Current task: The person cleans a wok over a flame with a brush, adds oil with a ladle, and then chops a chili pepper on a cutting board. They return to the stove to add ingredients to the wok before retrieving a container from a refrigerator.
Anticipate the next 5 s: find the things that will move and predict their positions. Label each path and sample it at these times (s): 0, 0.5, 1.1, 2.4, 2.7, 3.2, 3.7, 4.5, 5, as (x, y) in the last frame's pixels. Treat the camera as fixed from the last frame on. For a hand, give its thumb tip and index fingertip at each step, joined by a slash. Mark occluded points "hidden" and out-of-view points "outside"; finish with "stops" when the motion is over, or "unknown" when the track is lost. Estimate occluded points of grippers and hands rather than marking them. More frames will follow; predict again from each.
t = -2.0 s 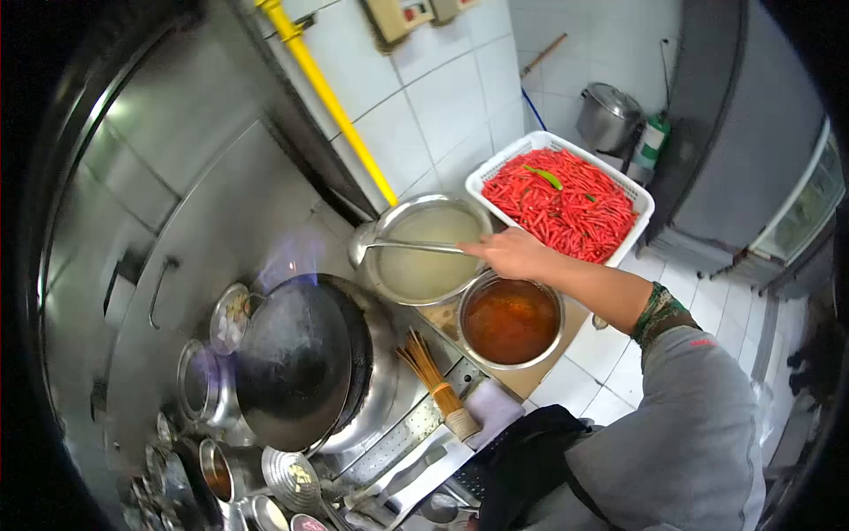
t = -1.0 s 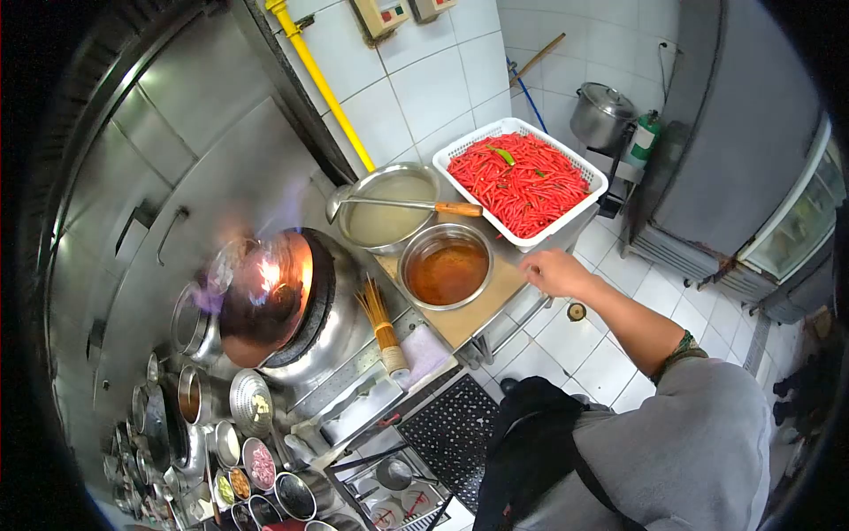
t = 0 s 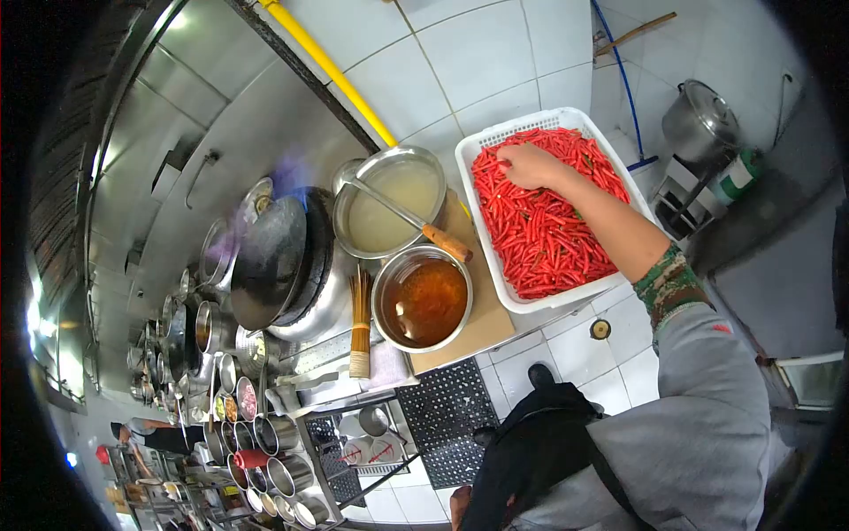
small bunch of red chili peppers: hidden (479, 170) (520, 165) (513, 148) (520, 157) (364, 494) outside outside outside
left hand: (472, 489)/(472, 491) (478, 491)/(480, 494) (470, 485)/(474, 485) (477, 496)/(477, 496) (465, 487)/(464, 488) (366, 513)/(360, 503) outside outside outside
right hand: (510, 166)/(506, 167) (489, 175)/(488, 171) (523, 181)/(529, 181) (518, 156)/(521, 155) (514, 129)/(498, 148) (348, 471)/(355, 480) outside outside outside

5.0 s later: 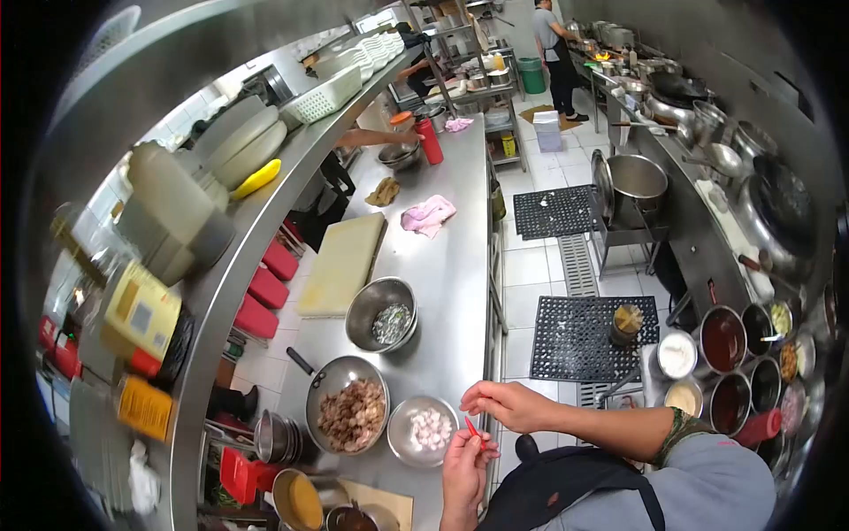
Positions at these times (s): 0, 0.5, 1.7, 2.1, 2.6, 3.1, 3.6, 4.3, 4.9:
small bunch of red chili peppers: (474, 430) hidden (503, 106) (487, 97) (463, 91) (435, 91) (396, 91) (434, 86) (437, 88)
left hand: (475, 437)/(480, 433) (507, 265)/(511, 277) (502, 103)/(504, 105) (486, 96)/(487, 97) (461, 91)/(461, 91) (432, 90)/(432, 91) (396, 90)/(396, 90) (433, 86)/(434, 86) (436, 89)/(438, 88)
right hand: (481, 402)/(470, 401) (515, 247)/(506, 242) (560, 111)/(561, 111) (496, 79)/(494, 79) (481, 77)/(480, 80) (459, 75)/(457, 77) (425, 83)/(423, 85) (430, 89)/(432, 87) (428, 94)/(434, 92)

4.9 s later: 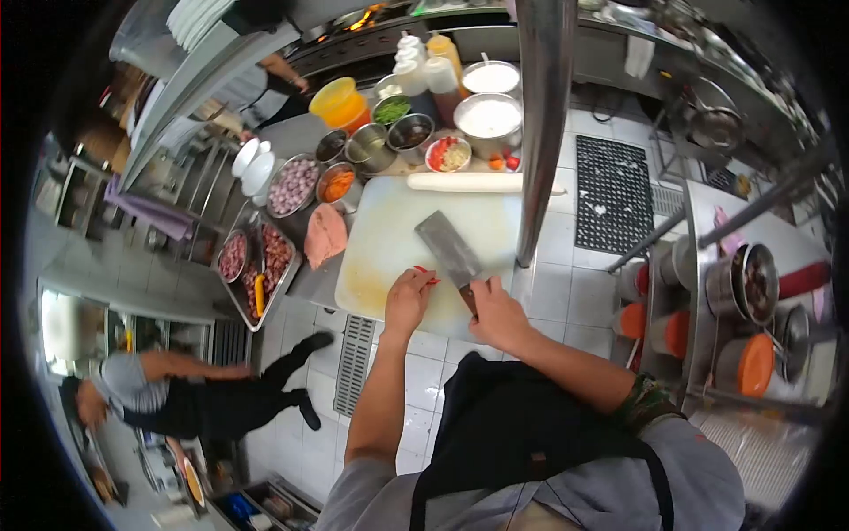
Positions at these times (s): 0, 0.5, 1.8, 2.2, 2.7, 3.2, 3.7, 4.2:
small bunch of red chili peppers: (426, 275) (410, 269) (414, 270) (412, 268) (414, 270) (408, 277) stops
cleaver with wooden handle: (452, 255) (477, 286) (451, 301) (439, 278) (465, 295) (434, 300) (422, 297) (415, 291)
left hand: (427, 284)/(434, 274) (420, 278)/(426, 268) (427, 281)/(429, 278) (427, 283)/(431, 280) (394, 270)/(399, 262) (397, 273)/(401, 268) (400, 279)/(404, 277) (401, 279)/(404, 277)
right hand: (477, 320)/(477, 291) (477, 353)/(486, 344) (458, 352)/(471, 352) (449, 328)/(464, 329) (469, 356)/(483, 354) (436, 353)/(450, 352) (423, 352)/(438, 352) (418, 340)/(431, 342)

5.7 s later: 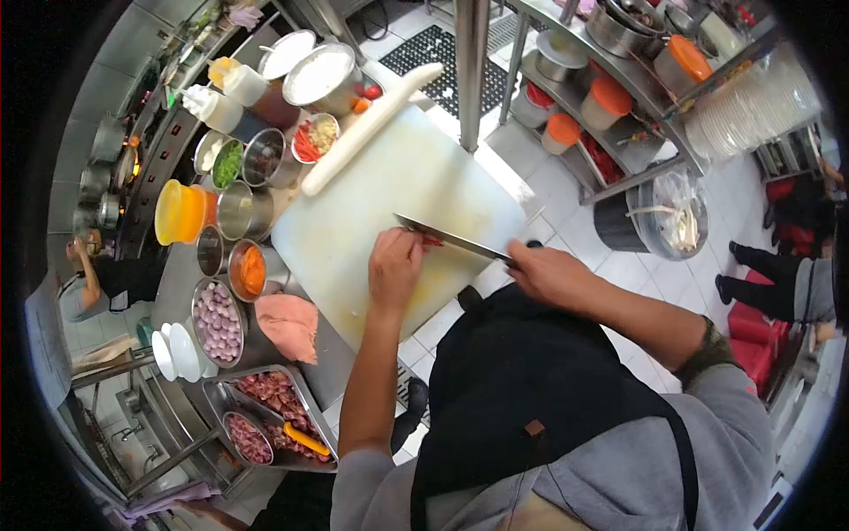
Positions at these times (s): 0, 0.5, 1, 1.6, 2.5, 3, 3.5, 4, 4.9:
small bunch of red chili peppers: (430, 240) (434, 235) (385, 218) (413, 351) (451, 397) (468, 411) (504, 390) (488, 401) hidden
cleaver with wooden handle: (451, 239) (509, 237) (448, 248) (443, 227) (404, 190) (416, 186) stops
left hand: (417, 242)/(417, 240) (424, 250)/(430, 218) (391, 221)/(385, 206) (392, 343)/(409, 337) (433, 399)/(442, 397) (459, 420)/(460, 416) (504, 397)/(501, 394) (488, 408)/(485, 403) (537, 319)/(547, 312)
right hand: (518, 278)/(529, 264) (555, 278)/(565, 283) (504, 292)/(505, 294) (514, 251)/(516, 237) (466, 204)/(453, 183) (470, 387)/(464, 382) (410, 329)/(410, 326) (390, 324)/(388, 320) (555, 330)/(553, 322)

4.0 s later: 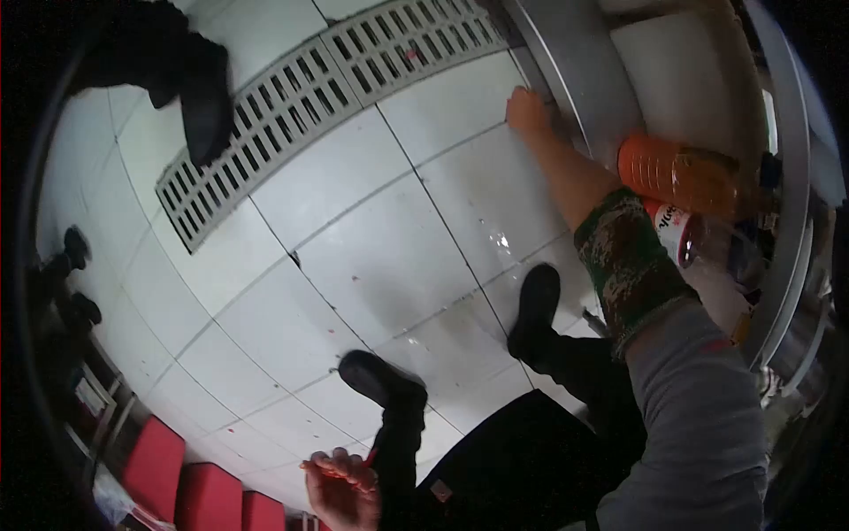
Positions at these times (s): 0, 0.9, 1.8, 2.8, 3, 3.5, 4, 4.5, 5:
small bunch of red chili peppers: (340, 471) hidden hidden hidden (816, 388) (773, 432) (745, 456) (727, 479) (722, 480)
left hand: (304, 457)/(329, 463) outside unknown
right hand: (512, 99)/(517, 99) outside unknown

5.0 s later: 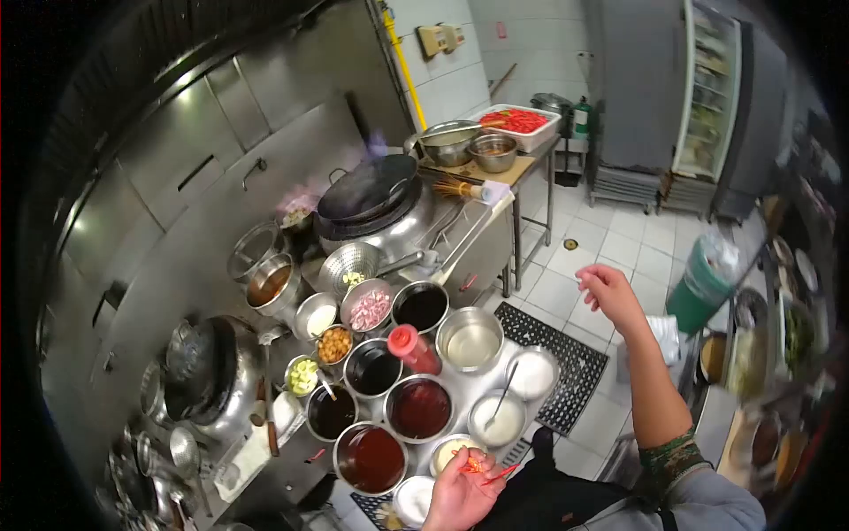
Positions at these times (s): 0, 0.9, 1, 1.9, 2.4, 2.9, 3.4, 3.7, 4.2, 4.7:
small bunch of red chili peppers: (484, 470) (530, 321) (527, 330) (488, 246) (495, 240) (484, 257) (486, 259) (497, 271) (502, 275) (490, 271)
perforated steel skimmer: (350, 269) (350, 269) (350, 269) (350, 269) (338, 252) (356, 169) (372, 146) (382, 146) (338, 179) (355, 236)
pale chopped garlic pieces: (353, 277) (353, 277) (353, 277) (353, 277) (339, 262) (357, 226) (374, 195) stops
left hand: (459, 447)/(476, 458) (506, 334)/(516, 318) (508, 346)/(516, 329) (483, 255)/(480, 244) (487, 257)/(483, 239) (477, 271)/(475, 259) (475, 275)/(475, 259) (488, 288)/(488, 272) (494, 288)/(495, 276) (478, 290)/(482, 277)
right hand: (585, 276)/(578, 278) (491, 278)/(480, 267) (482, 280)/(469, 269) (411, 239)/(421, 268) (388, 222)/(392, 224) (403, 155)/(404, 154) (421, 137)/(417, 134) (438, 140)/(434, 133) (402, 198)/(401, 200) (392, 243)/(395, 247)

